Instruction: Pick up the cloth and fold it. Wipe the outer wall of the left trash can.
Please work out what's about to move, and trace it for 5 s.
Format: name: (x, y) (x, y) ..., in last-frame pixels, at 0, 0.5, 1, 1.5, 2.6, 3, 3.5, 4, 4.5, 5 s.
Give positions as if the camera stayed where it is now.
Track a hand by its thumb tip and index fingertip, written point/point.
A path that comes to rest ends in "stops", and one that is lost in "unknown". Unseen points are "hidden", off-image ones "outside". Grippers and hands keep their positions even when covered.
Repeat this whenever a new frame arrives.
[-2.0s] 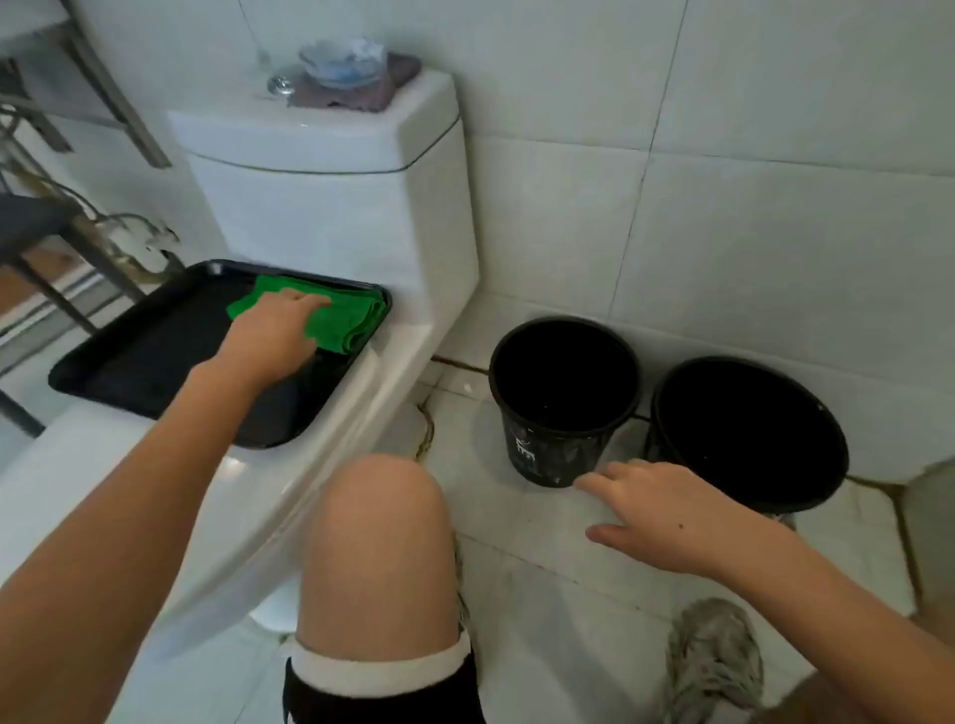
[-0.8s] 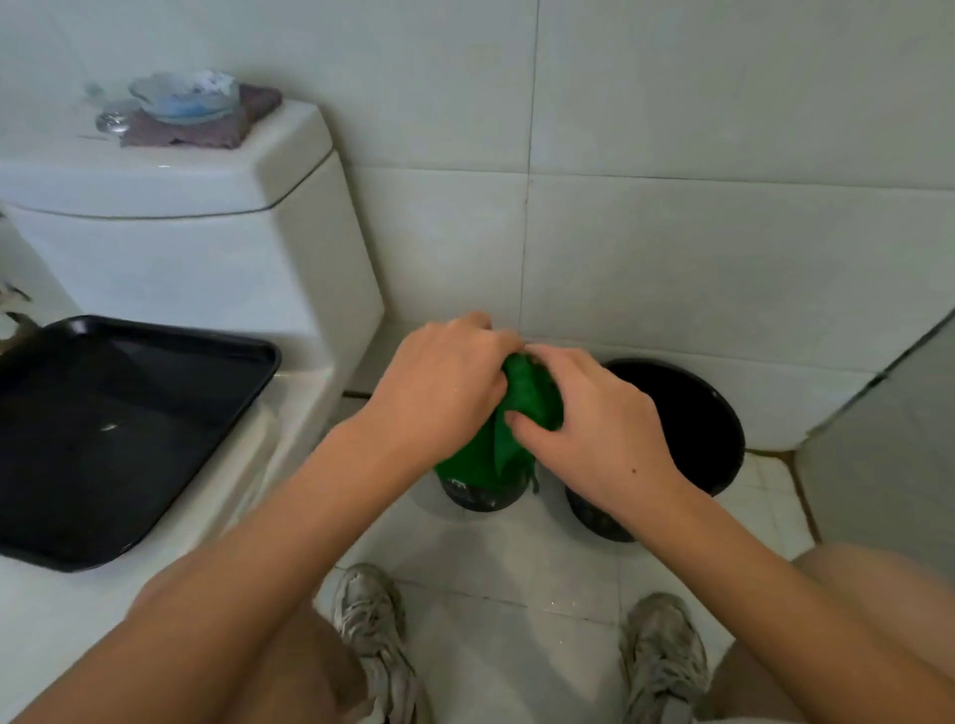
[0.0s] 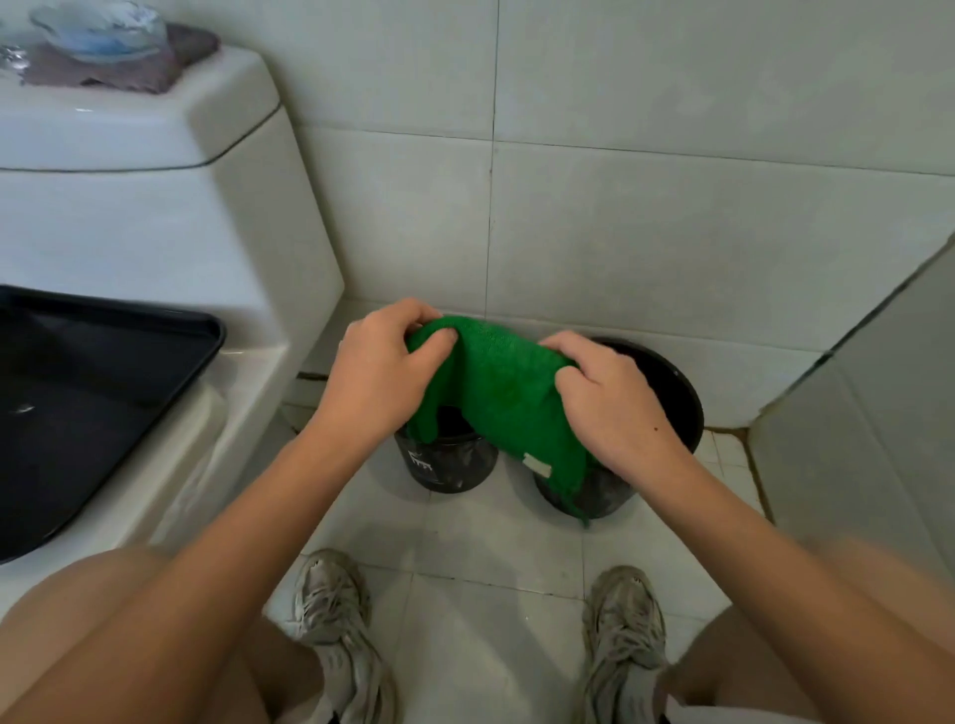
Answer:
green cloth: (504, 391) (493, 376) (531, 381) (519, 385) (482, 332) (528, 357) (556, 366) (569, 366) (572, 369) (631, 339)
black trash can with deer logo: (448, 440) (448, 440) (448, 440) (448, 440) (448, 440) (448, 440) (448, 440) (447, 386) (447, 405) (492, 415)
left hand: (445, 326)/(449, 330) (452, 338)/(439, 349) (504, 385)/(538, 351) (507, 334)/(516, 320) (521, 323)/(509, 324) (496, 349)/(534, 343) (464, 326)/(470, 335) (486, 442)/(467, 441) (462, 396)/(463, 402) (423, 383)/(450, 369)
right hand: (554, 364)/(521, 354) (525, 368)/(561, 386) (501, 340)/(512, 350) (519, 337)/(537, 316) (469, 349)/(493, 266) (469, 381)/(527, 251) (529, 367)/(549, 302) (534, 372)/(559, 314) (537, 369)/(559, 311) (592, 342)/(627, 276)

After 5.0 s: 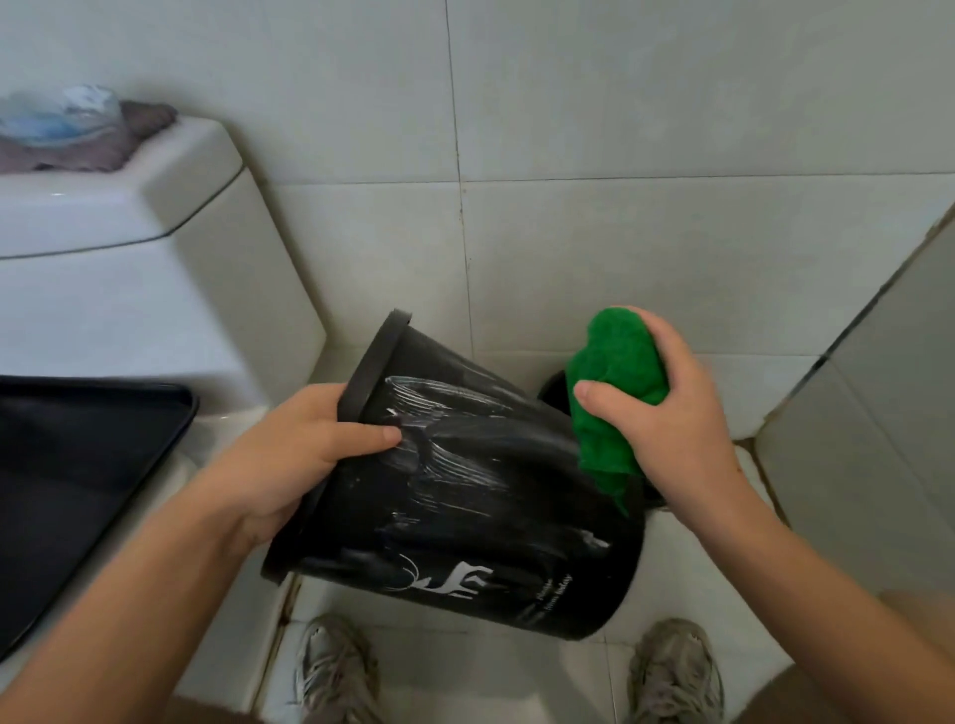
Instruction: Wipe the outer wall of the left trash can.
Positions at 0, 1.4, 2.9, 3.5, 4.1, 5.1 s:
green cloth: (615, 381) (541, 415) (530, 383) (507, 433) (531, 384) (490, 396)
black trash can with deer logo: (470, 485) (471, 408) (504, 402) (488, 421) (435, 405) hidden
left hand: (400, 446)/(428, 428) (483, 478)/(522, 396) (472, 485)/(515, 405) (466, 513)/(518, 432) (454, 478)/(501, 389) (446, 360)/(496, 374)
right hand: (574, 387)/(602, 315) (514, 426)/(533, 359) (504, 380)/(503, 330) (494, 445)/(473, 413) (519, 378)/(509, 337) (463, 385)/(462, 361)

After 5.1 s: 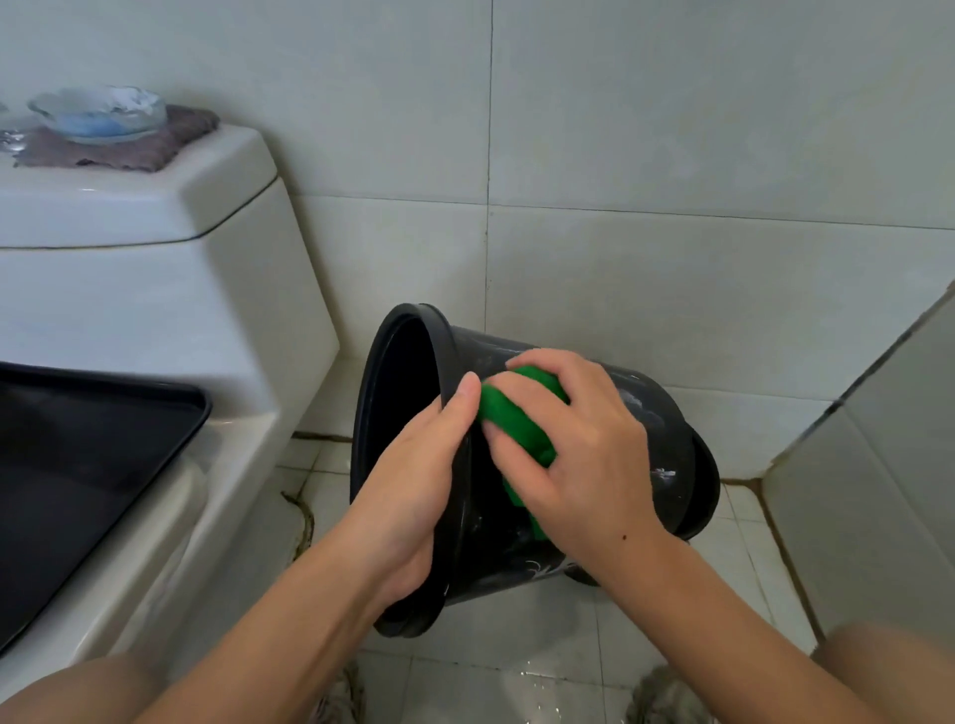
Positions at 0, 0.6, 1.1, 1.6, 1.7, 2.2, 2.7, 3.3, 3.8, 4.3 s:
green cloth: (519, 422) (514, 409) (501, 473) (501, 437) (511, 420) (519, 439) (509, 465) (629, 395) (605, 412) (590, 414)
black trash can with deer logo: (500, 470) (516, 485) (502, 428) (521, 407) (517, 413) (547, 428) (497, 422) (480, 419) (493, 411) (509, 393)
left hand: (479, 383)/(524, 399) (480, 388)/(538, 403) (414, 338)/(506, 386) (450, 366)/(495, 364) (434, 366)/(487, 360) (443, 366)/(500, 376) (429, 476)/(483, 398) (368, 330)/(423, 342) (391, 325)/(437, 325) (431, 369)/(425, 295)
right hand: (493, 409)/(492, 385) (489, 394)/(479, 373) (448, 527)/(428, 524) (457, 446)/(457, 418) (485, 422)/(485, 390) (497, 443)/(503, 402) (491, 470)/(484, 431) (611, 374)/(625, 337) (586, 397)/(600, 357) (569, 408)/(573, 372)

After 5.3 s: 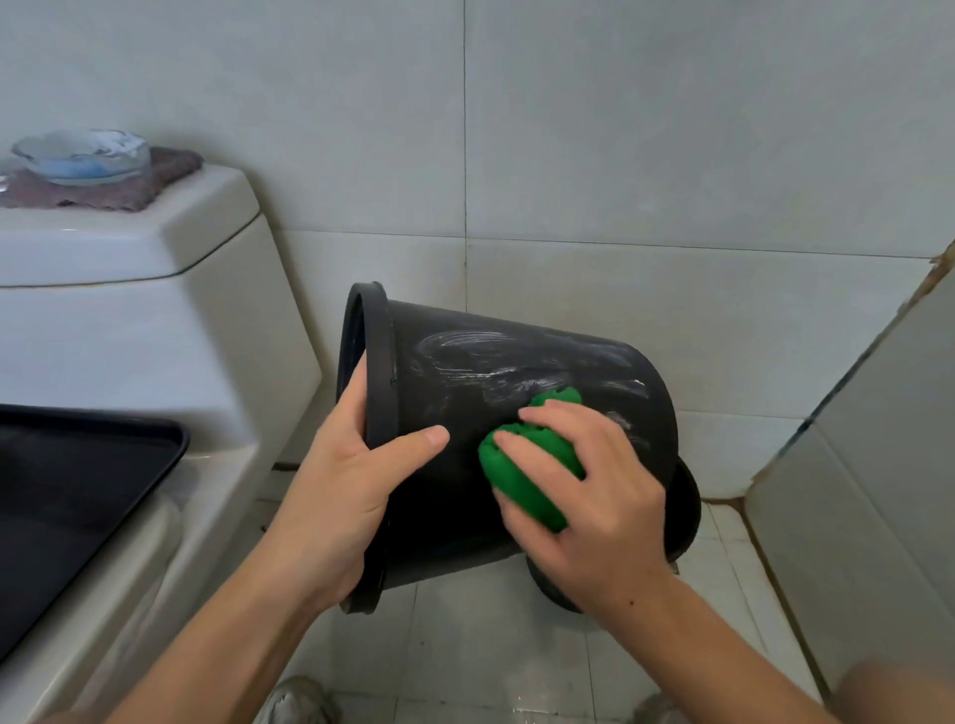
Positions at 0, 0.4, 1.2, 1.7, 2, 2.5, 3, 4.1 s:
green cloth: (528, 463) (559, 450) (631, 412) (625, 417) (576, 424) (509, 435) (611, 413) (509, 441)
black trash can with deer logo: (500, 433) (493, 432) (481, 420) (477, 419) (496, 413) (461, 423) (452, 416) (484, 422)
left hand: (449, 446)/(447, 349) (452, 448)/(449, 341) (412, 432)/(412, 333) (413, 431)/(414, 337) (456, 422)/(434, 332) (465, 419)/(440, 328) (410, 412)/(401, 327) (457, 424)/(452, 347)
right hand: (508, 458)/(508, 419) (535, 442)/(543, 403) (615, 393)/(620, 363) (611, 397)/(620, 361) (550, 417)/(562, 380) (489, 416)/(490, 381) (598, 390)/(605, 364) (487, 427)/(488, 395)

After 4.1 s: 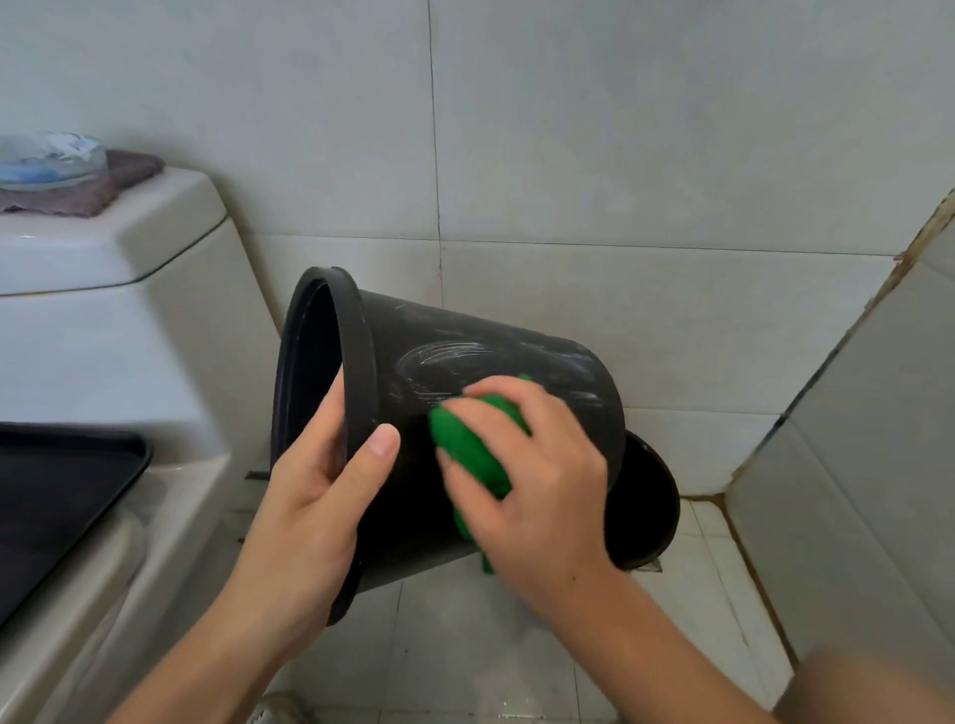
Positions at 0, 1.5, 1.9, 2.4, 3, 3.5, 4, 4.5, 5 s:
green cloth: (475, 448) (585, 455) (582, 464) (480, 466) (431, 502) (415, 498) (494, 451) (490, 439) (474, 444)
black trash can with deer logo: (445, 430) (417, 438) (418, 450) (444, 422) (458, 420) (455, 427) (418, 451) (407, 447) (417, 451)
left hand: (414, 433)/(413, 354) (298, 433)/(277, 332) (339, 408)/(342, 333) (377, 385)/(372, 328) (359, 380)/(369, 330) (374, 383)/(382, 338) (341, 373)/(348, 332) (351, 377)/(350, 326) (367, 384)/(367, 333)
right hand: (451, 434)/(453, 402) (583, 401)/(592, 402) (588, 410)/(596, 410) (448, 461)/(462, 426) (394, 491)/(405, 455) (392, 483)/(398, 453) (478, 443)/(502, 379) (468, 438)/(481, 372) (462, 457)/(451, 388)

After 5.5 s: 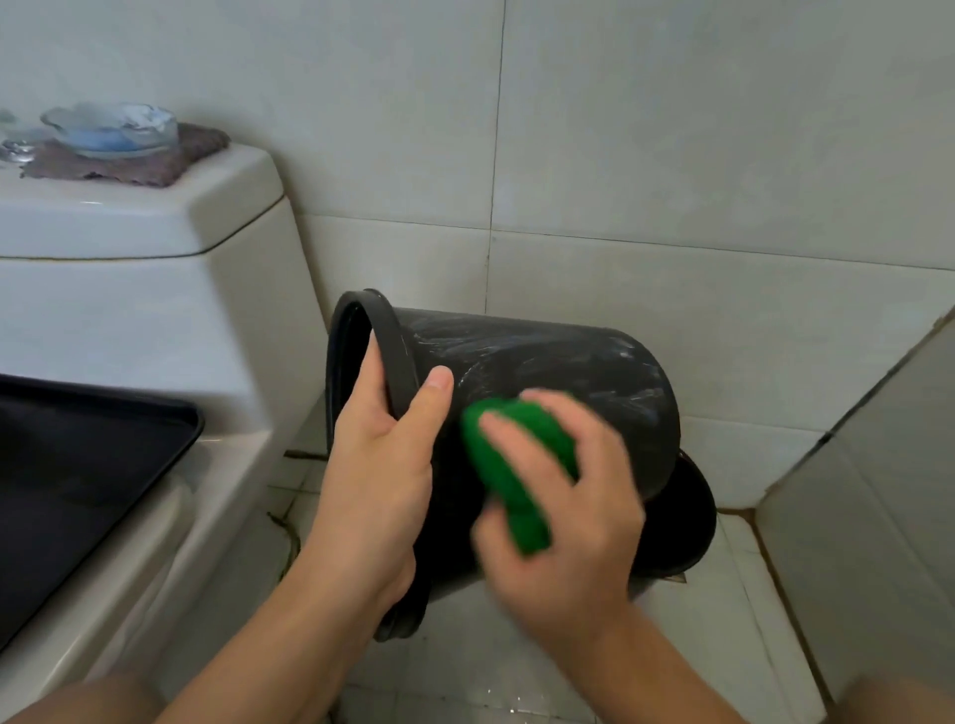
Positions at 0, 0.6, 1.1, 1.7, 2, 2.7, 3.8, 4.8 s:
green cloth: (516, 463) (483, 507) (481, 513) (495, 482) (465, 490) (477, 478) (572, 423) (570, 424)
black trash can with deer logo: (497, 436) (509, 438) (513, 442) (496, 437) (472, 449) (495, 414) (481, 395) (471, 391)
left hand: (445, 370)/(452, 324) (440, 382)/(457, 345) (442, 382)/(457, 353) (417, 365)/(433, 331) (415, 368)/(429, 338) (421, 362)/(438, 312) (381, 369)/(400, 289) (413, 389)/(422, 295)
right hand: (502, 486)/(489, 407) (455, 526)/(443, 471) (434, 523)/(448, 503) (483, 489)/(476, 454) (449, 489)/(443, 464) (446, 493)/(443, 455) (566, 394)/(567, 368) (573, 391)/(569, 363)

